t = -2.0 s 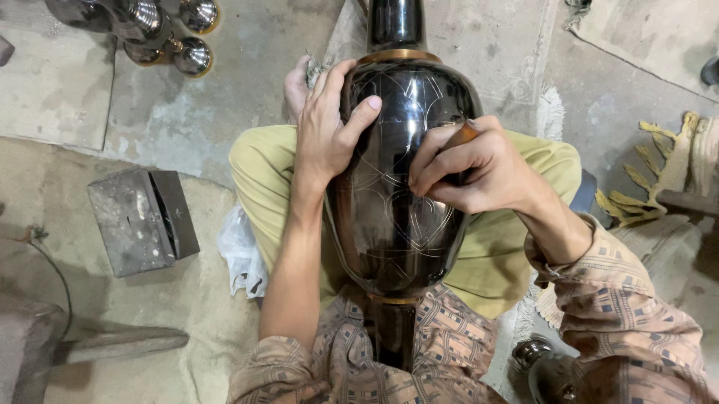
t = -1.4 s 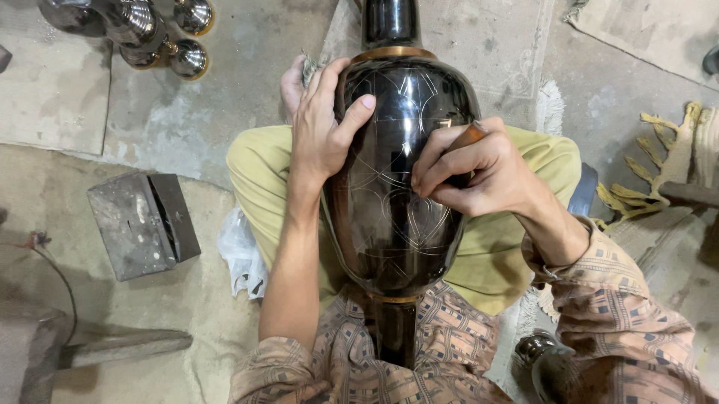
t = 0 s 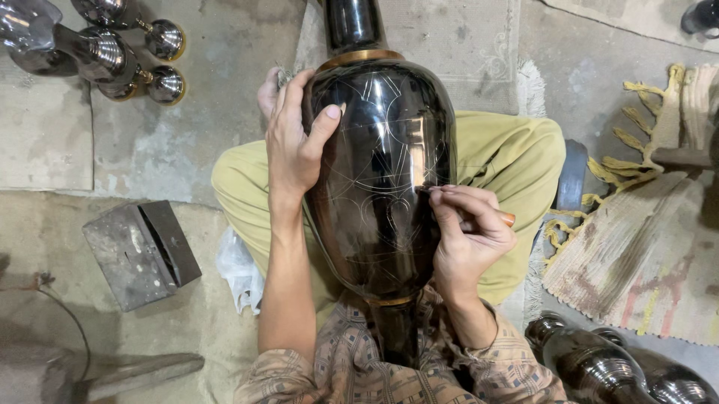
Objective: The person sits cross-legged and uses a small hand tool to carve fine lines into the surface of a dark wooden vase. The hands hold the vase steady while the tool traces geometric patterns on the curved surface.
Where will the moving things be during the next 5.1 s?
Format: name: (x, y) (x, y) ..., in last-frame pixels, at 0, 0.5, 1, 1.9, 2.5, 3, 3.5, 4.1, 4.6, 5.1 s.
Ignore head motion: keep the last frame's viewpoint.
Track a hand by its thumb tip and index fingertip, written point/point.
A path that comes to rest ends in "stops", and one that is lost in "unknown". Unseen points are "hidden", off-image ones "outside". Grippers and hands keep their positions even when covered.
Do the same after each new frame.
orange-handled carving tool: (472, 205) (469, 207) (467, 205) (465, 205) (462, 208) (460, 206) (438, 206) (436, 208) (435, 206) (431, 204)
right hand: (433, 196)/(442, 194) (431, 195)/(441, 194) (428, 195)/(437, 195) (424, 197)/(432, 197) (418, 202)/(426, 202) (417, 201)/(424, 203) (396, 203)/(403, 196) (396, 199)/(399, 197) (395, 201)/(394, 201) (396, 205)/(389, 209)

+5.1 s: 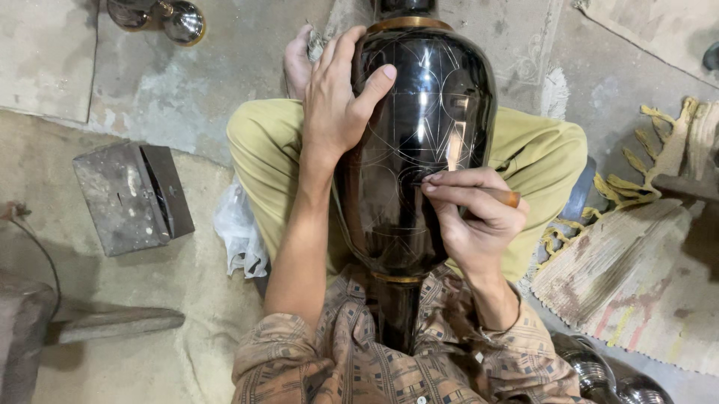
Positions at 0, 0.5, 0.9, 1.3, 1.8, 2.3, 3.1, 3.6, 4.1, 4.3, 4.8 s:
orange-handled carving tool: (476, 191) (474, 186) (474, 184) (472, 186) (474, 191) (478, 196) (502, 139) (506, 152) (505, 167) (502, 178) (498, 195)
right hand: (436, 186)/(431, 189) (436, 193)/(429, 197) (437, 193)/(430, 196) (434, 200)/(430, 201) (448, 210)/(435, 210) (457, 216)/(444, 220) (457, 163)/(462, 164) (460, 167)/(466, 170) (456, 172)/(467, 176) (456, 176)/(466, 180) (455, 188)/(464, 194)

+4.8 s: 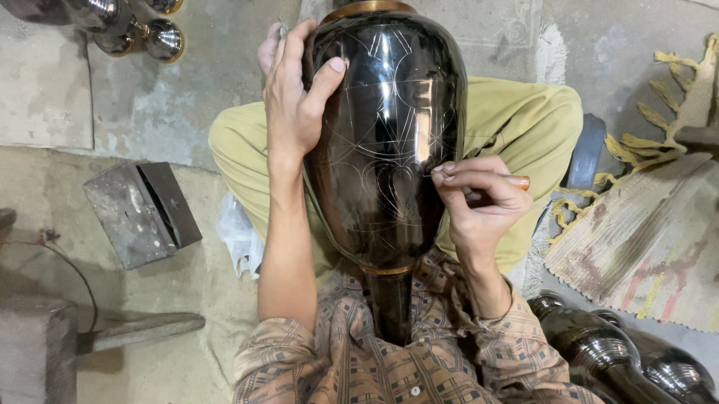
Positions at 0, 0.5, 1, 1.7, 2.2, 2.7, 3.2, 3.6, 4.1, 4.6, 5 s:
dark glossy engraved vase: (383, 139) (383, 139) (385, 138) (386, 138) (387, 138) (387, 138) (384, 137) (404, 130) (393, 137) (378, 147) (386, 147)
orange-handled carving tool: (483, 177) (481, 184) (479, 192) (477, 198) (474, 209) (467, 221) (462, 223) (526, 204) (535, 143) (494, 91) (508, 107)
left hand: (340, 64)/(311, 25) (340, 64)/(312, 26) (340, 64)/(314, 25) (341, 63)/(314, 25) (341, 64)/(314, 23) (342, 64)/(315, 24) (339, 61)/(313, 25) (351, 37)/outside (343, 56)/(315, 13) (296, 84)/(301, 44) (292, 93)/(316, 48)
right hand: (437, 174)/(446, 180) (436, 176)/(445, 184) (435, 184)/(446, 192) (436, 184)/(444, 194) (431, 194)/(439, 206) (421, 207)/(430, 217) (418, 212)/(427, 221) (502, 205)/(520, 206) (528, 122)/(515, 120) (468, 78)/(464, 71) (465, 104)/(482, 75)

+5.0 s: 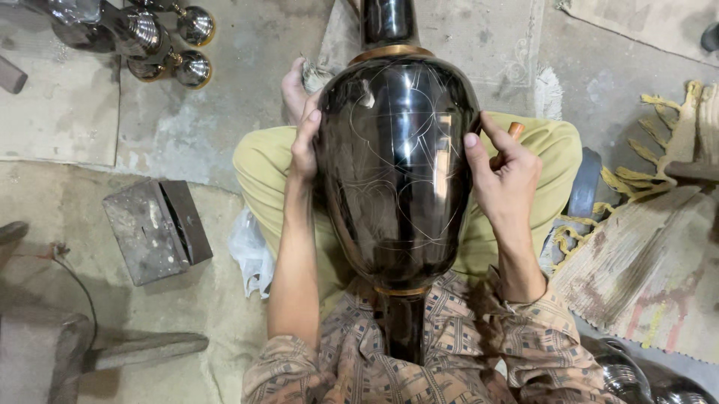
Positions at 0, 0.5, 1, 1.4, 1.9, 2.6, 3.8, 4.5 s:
orange-handled carving tool: (508, 140) (513, 175) (482, 194) (475, 196) (474, 197) (468, 196) (458, 195) (455, 193)
left hand: (314, 120)/(334, 81) (370, 100)/(350, 54) (368, 102)/(349, 57) (370, 103)/(349, 56) (371, 102)/(349, 55) (373, 100)/(348, 54) stops
right hand: (470, 137)/(484, 112) (483, 175)/(496, 148) (440, 190)/(451, 180) (429, 188)/(439, 184) (429, 187)/(438, 183) (421, 184)/(427, 183) (412, 188)/(412, 189) (409, 187)/(410, 189)

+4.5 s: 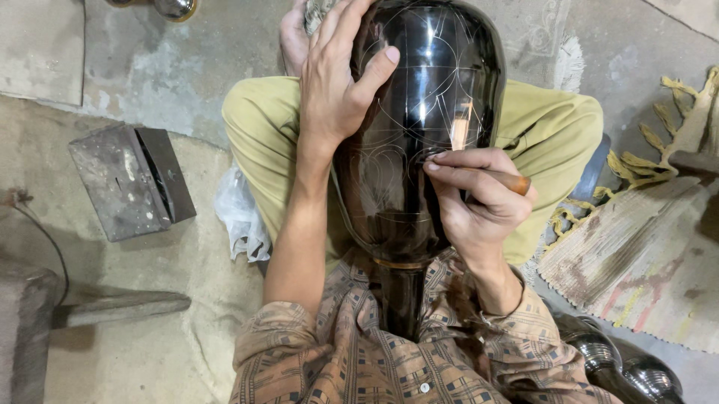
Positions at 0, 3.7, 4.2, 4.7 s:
orange-handled carving tool: (485, 175) (494, 181) (495, 183) (498, 187)
left hand: (394, 53)/outside (384, 51)/(367, 28) unknown
right hand: (431, 164)/(434, 167) (449, 194)/(447, 201) (459, 201)/(453, 203) (457, 203)/(456, 209)

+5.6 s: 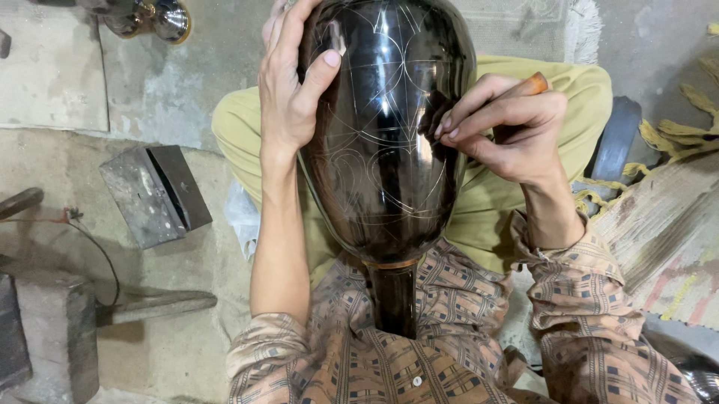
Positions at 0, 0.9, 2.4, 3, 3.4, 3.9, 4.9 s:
orange-handled carving tool: (503, 101) (504, 99) (505, 150) (504, 169) (502, 178) (500, 184) (493, 205)
left hand: (338, 57)/outside (338, 56)/outside (345, 56)/(322, 1) stops
right hand: (451, 132)/(456, 134) (458, 132)/(460, 136) (461, 150)/(474, 156) (461, 163)/(472, 171) (461, 169)/(473, 179) (463, 172)/(475, 184) (454, 188)/(463, 200)

